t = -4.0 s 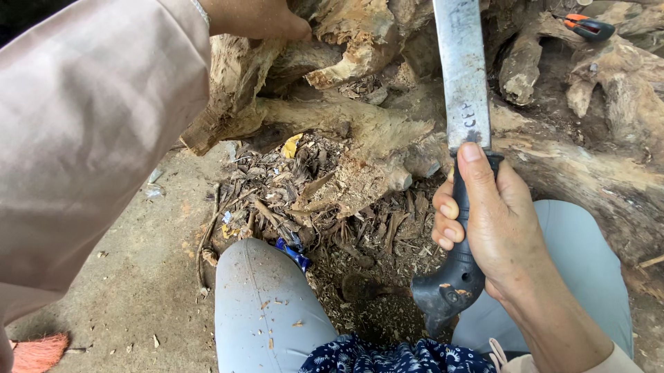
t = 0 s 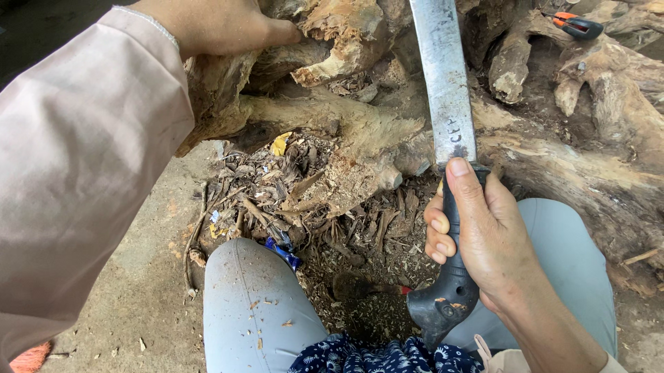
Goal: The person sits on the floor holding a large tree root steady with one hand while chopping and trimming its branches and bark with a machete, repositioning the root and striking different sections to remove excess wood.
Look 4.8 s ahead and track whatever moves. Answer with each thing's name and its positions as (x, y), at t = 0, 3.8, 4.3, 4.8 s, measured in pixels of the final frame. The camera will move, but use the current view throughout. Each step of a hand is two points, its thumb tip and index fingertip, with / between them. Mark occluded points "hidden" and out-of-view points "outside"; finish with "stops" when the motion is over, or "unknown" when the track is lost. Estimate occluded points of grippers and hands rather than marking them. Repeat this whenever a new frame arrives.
machete with black handle: (454, 140) (462, 53) (454, 41) (447, 31)
left hand: (305, 37)/(281, 9) (142, 59)/(141, 67) (149, 50)/(148, 57) (143, 54)/(141, 59)
right hand: (458, 161)/(445, 193) outside unknown

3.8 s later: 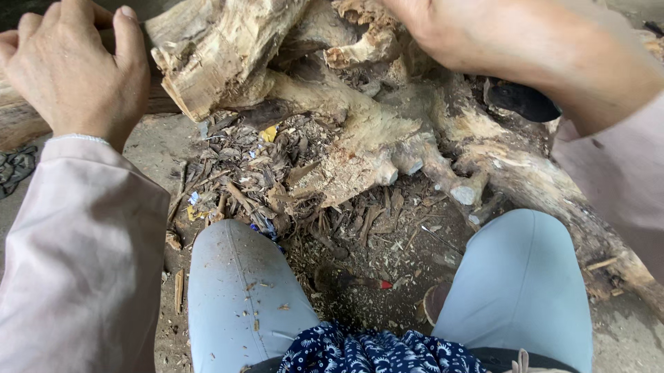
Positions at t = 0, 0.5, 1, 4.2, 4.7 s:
machete with black handle: (519, 98) (508, 82) (498, 66) (450, 202) (449, 103)
left hand: (112, 30)/(110, 39) (124, 21)/(122, 28) (116, 25)/(112, 31) unknown

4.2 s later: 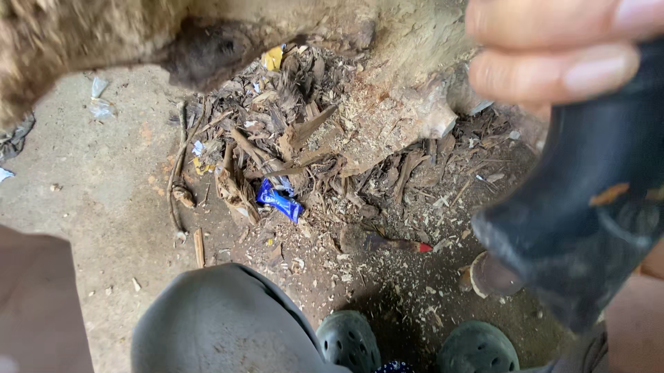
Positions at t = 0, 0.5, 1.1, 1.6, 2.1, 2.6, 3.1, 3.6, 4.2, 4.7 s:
machete with black handle: (591, 176) hidden hidden hidden hidden hidden hidden hidden hidden outside

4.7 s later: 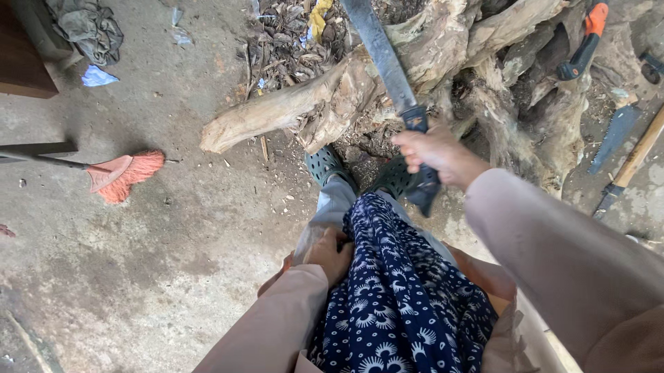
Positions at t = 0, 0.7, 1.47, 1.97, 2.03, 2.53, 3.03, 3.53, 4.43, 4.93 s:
machete with black handle: (399, 91) (405, 91) (435, 90) (540, 28) (531, 22) (530, 31) (548, 2) outside (549, 28) (564, 30)
left hand: (350, 243)/(341, 236) (362, 254)/(353, 247) (366, 252)/(356, 243) (355, 145)/(330, 99) (362, 132)/(335, 83) (366, 122)/(342, 74) (368, 129)/(344, 72) (363, 136)/(346, 81) (364, 142)/(351, 83) (369, 140)/(359, 84)
right hand: (394, 138)/(400, 133) (408, 139)/(412, 129) (437, 135)/(440, 123) (526, 39)/(543, 21) (517, 52)/(539, 32) (530, 31)/(546, 34) (519, 29)/(531, 20) (547, 4)/outside (523, 76)/(534, 60) (520, 81)/(533, 73)

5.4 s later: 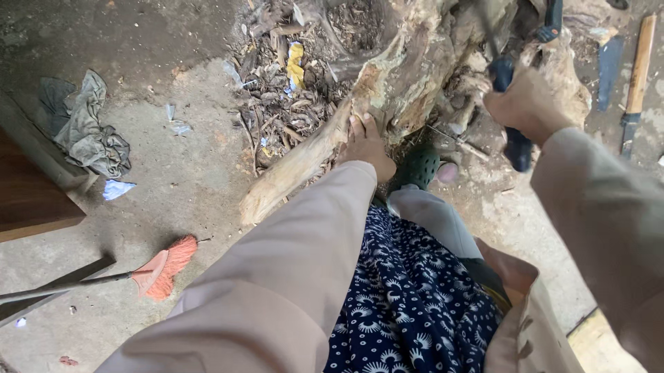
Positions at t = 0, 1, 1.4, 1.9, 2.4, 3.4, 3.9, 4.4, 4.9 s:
machete with black handle: (495, 54) (509, 63) (516, 74) outside outside (498, 7) (500, 7) outside outside
left hand: (385, 159)/(362, 112) (387, 162)/(363, 115) (384, 167)/(359, 120) (376, 174)/(352, 128) (379, 178)/(346, 131) (391, 184)/(342, 139) (390, 184)/(341, 142) (396, 182)/(342, 142) (394, 180)/(345, 141)
right hand: (483, 89)/(494, 91) (505, 107)/(518, 101) (524, 115)/(531, 102) (532, 14)/(536, 32) (517, 24)/(517, 37) (506, 14)/(513, 32) (507, 18)/(514, 40) (538, 10)/outside (501, 6)/outside

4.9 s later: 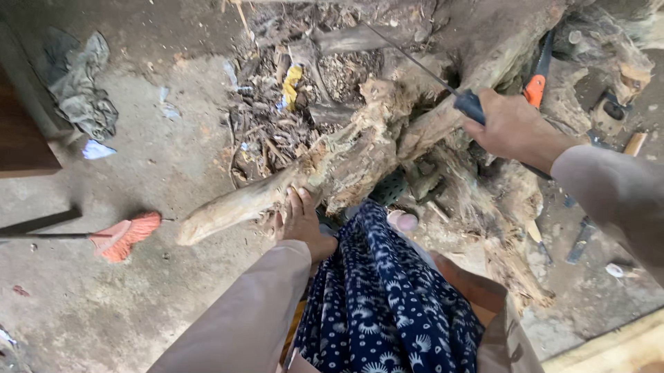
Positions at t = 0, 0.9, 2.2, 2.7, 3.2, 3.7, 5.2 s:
machete with black handle: (451, 91) (443, 102) (458, 104) (504, 85) (481, 107) (459, 119) (477, 120)
right hand: (458, 121)/(479, 104) (457, 138)/(461, 118) (478, 135)/(482, 121) (514, 105)/(507, 129) (499, 117)/(493, 143) (478, 129)/(475, 153) (497, 123)/(497, 150)

